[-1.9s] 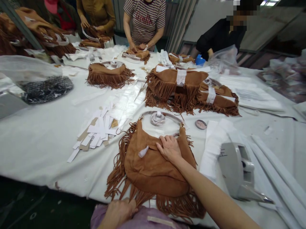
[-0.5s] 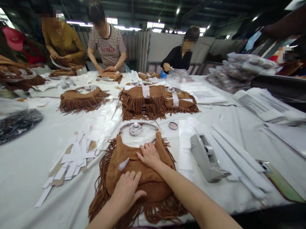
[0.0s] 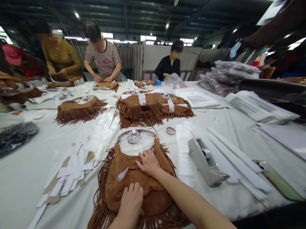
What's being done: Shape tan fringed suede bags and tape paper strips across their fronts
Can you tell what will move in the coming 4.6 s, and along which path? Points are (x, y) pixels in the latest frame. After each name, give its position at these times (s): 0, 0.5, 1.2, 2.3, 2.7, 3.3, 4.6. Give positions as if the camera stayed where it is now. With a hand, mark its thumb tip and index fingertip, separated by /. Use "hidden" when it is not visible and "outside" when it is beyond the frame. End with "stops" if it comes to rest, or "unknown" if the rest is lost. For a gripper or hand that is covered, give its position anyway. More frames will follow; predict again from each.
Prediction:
left hand: (140, 211)/(140, 192) (144, 189)/(146, 189) (143, 191)/(144, 187) (141, 203)/(147, 182) (171, 178)/(163, 177) (167, 175)/(166, 179) (166, 182)/(166, 184)
right hand: (137, 161)/(141, 156) (137, 161)/(141, 156) (139, 168)/(142, 169) (169, 183)/(176, 171) (177, 178)/(174, 173) (177, 177)/(176, 178) (176, 187)/(173, 185)

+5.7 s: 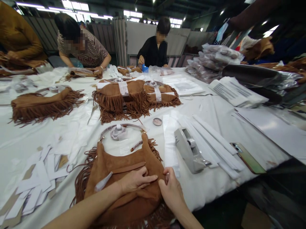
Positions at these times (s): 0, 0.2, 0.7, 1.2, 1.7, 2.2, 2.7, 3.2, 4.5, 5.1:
tan fringed suede bag: (124, 181) (127, 182) (127, 180) (120, 185) (124, 183) (125, 183) (124, 183) (119, 190) (127, 186) (127, 186)
left hand: (149, 182)/(157, 176) (149, 189)/(159, 182) (147, 183)/(154, 177) (99, 175)/(106, 170) (93, 208)/(91, 208) (97, 203)/(92, 206) (90, 207)/(88, 205) (103, 219)/(104, 201) (129, 193)/(128, 187) (130, 194)/(127, 184)

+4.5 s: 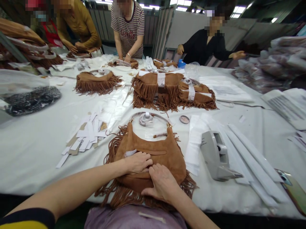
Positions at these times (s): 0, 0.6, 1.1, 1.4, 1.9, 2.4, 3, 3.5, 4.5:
left hand: (150, 169)/(149, 165) (150, 171)/(148, 162) (151, 170)/(148, 160) (151, 169)/(148, 160) (151, 166)/(148, 159) (136, 191)/(141, 178) (127, 179)/(131, 179) (141, 179)/(146, 172) (126, 187)/(131, 172)
right hand: (143, 191)/(149, 173) (145, 188)/(153, 175) (148, 196)/(150, 178) (152, 184)/(149, 180) (145, 182)/(146, 182) (148, 186)/(150, 182) (166, 183)/(165, 180) (166, 182)/(163, 172) (155, 184)/(154, 183)

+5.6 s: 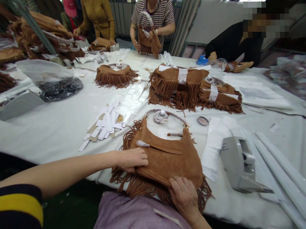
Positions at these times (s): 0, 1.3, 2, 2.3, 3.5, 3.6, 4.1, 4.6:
left hand: (135, 170)/(140, 167) (136, 169)/(133, 165) (139, 164)/(135, 163) (139, 162)/(135, 162) (148, 178)/(152, 166) (152, 190)/(159, 176) (150, 177)/(154, 177) (158, 184)/(169, 178)
right hand: (170, 182)/(169, 180) (133, 153)/(138, 158) (140, 153)/(142, 159) (139, 151)/(141, 159) (168, 167)/(168, 166) (172, 186)/(173, 176) (180, 185)/(179, 183) (178, 195)/(172, 178)

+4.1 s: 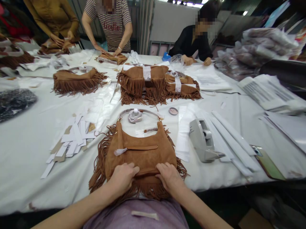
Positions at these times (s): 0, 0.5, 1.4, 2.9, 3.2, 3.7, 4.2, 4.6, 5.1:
left hand: (131, 176)/(135, 175) (138, 181)/(148, 171) (119, 177)/(122, 178) (139, 175)/(143, 174) (134, 172)/(126, 169) (126, 164)/(121, 167) (137, 179)/(146, 168) (129, 178)/(140, 167) (130, 175)/(141, 164)
right hand: (159, 174)/(158, 173) (158, 184)/(151, 171) (159, 172)/(163, 173) (148, 177)/(151, 172) (151, 168)/(158, 167) (154, 159)/(161, 165) (153, 160)/(159, 163) (154, 158)/(151, 156) (156, 157)/(151, 154)

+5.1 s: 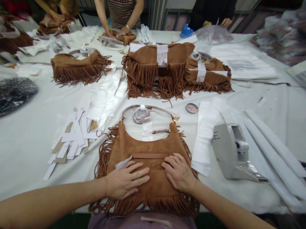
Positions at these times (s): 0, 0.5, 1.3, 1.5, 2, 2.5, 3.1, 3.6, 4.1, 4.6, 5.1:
tan fringed suede bag: (148, 169) (145, 174) (144, 166) (145, 171) (143, 169) (143, 175) (150, 163) (147, 167) (149, 166) stops
long white paper strip: hidden hidden hidden hidden hidden hidden hidden hidden hidden (277, 153) (181, 154)
left hand: (135, 189)/(149, 178) (135, 192)/(148, 181) (144, 202)/(149, 171) (140, 194)/(148, 171) (136, 194)/(149, 176) (135, 193)/(151, 174) (146, 178)/(157, 175) (148, 184)/(155, 168) (147, 181)/(160, 178) (147, 182)/(156, 168) (151, 184)/(154, 166)
right hand: (167, 170)/(161, 166) (164, 171)/(160, 166) (160, 164)/(160, 160) (158, 204)/(161, 189) (180, 206)/(172, 198) (166, 208)/(157, 192) (154, 182)/(154, 165) (179, 223)/(170, 218) (305, 205)/(294, 191) (264, 160)/(259, 161) (202, 175)/(195, 162)

